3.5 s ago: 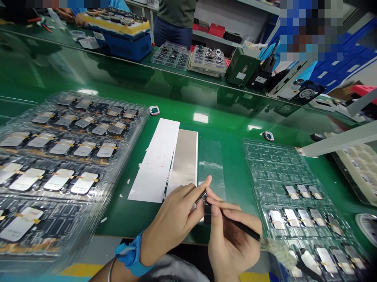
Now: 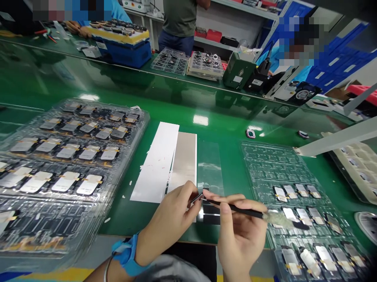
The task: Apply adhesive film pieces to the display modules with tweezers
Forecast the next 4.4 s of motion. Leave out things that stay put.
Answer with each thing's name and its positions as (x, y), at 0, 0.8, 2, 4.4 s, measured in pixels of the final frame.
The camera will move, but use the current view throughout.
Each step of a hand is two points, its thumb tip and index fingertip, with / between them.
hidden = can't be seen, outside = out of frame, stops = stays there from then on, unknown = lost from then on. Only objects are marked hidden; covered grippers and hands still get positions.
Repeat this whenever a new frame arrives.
black tweezers with wrapped end: (250, 212) (243, 216) (241, 221) hidden
left hand: (196, 197)/(198, 200) (196, 198)/(206, 174) (195, 199)/(206, 174) (93, 235)/(92, 233)
right hand: (226, 202)/(237, 207) (218, 203)/(231, 209) (214, 206)/(224, 210) unknown

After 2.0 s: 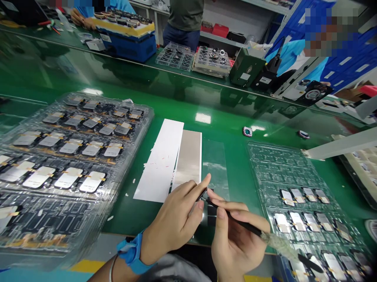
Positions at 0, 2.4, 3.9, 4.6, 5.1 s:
black tweezers with wrapped end: (252, 228) hidden (252, 205) (257, 224) (252, 228)
silver-backed display module: (202, 194) hidden (273, 192) stops
silver-backed display module: hidden (103, 240) (204, 201) (199, 200) (201, 197)
left hand: (201, 200)/(212, 175) (96, 237)/(95, 235) (202, 201)/(197, 211) (201, 200)/(212, 197) (202, 204)/(212, 179)

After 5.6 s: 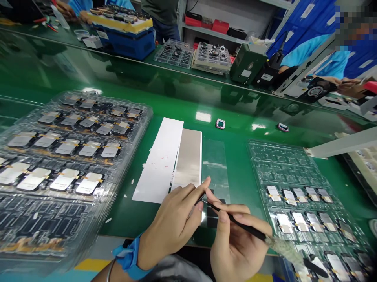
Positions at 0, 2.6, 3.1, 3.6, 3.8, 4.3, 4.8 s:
black tweezers with wrapped end: (252, 230) hidden hidden (267, 202) (245, 196) (244, 194) (247, 202)
silver-backed display module: (200, 197) hidden hidden (266, 170) stops
silver-backed display module: hidden outside outside (86, 265) (188, 230) (206, 214) (195, 201)
left hand: (200, 203)/(212, 179) outside outside (98, 249)/(112, 261) (191, 232)/(193, 238) (205, 214)/(216, 209) (192, 202)/(191, 211)

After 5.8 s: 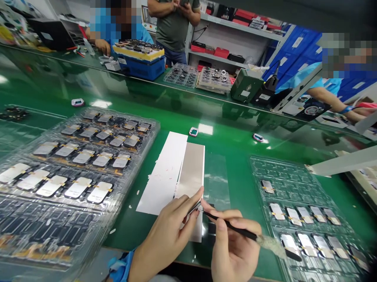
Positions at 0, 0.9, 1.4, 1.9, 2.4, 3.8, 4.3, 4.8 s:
black tweezers with wrapped end: (245, 233) (238, 235) (237, 234) (236, 232) (237, 234) (235, 233) stops
left hand: (194, 211)/(205, 187) (193, 214)/(200, 184) stops
right hand: (222, 218)/(232, 224) (214, 220)/(225, 227) (214, 217)/(223, 225) (213, 217)/(223, 224) (214, 219)/(224, 224) (212, 216)/(222, 223) stops

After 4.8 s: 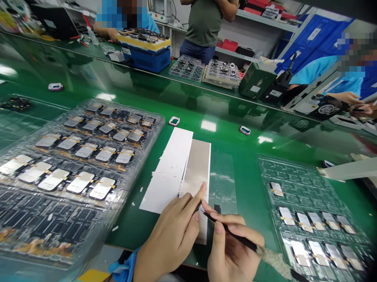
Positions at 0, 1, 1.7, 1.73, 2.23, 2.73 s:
right hand: (220, 222)/(232, 231) (221, 221)/(233, 232) (219, 223)/(231, 232) (220, 223)/(232, 232) (221, 226)/(234, 237) (226, 227)/(237, 236)

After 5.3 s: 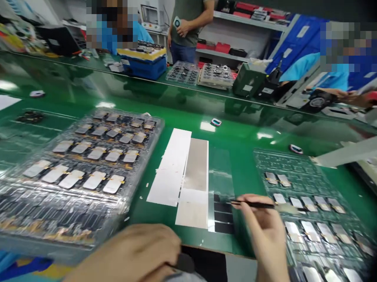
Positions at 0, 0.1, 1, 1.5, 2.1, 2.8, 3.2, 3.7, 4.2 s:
black tweezers with wrapped end: (262, 205) (255, 199) (262, 201) (251, 218) (243, 216) stops
silver-backed display module: hidden (199, 250) (210, 209) (199, 203) (198, 197) stops
right hand: (248, 203)/(253, 202) (237, 199)/(243, 196) (247, 197)/(251, 197) (230, 207)/(238, 211) (220, 203)/(227, 208) stops

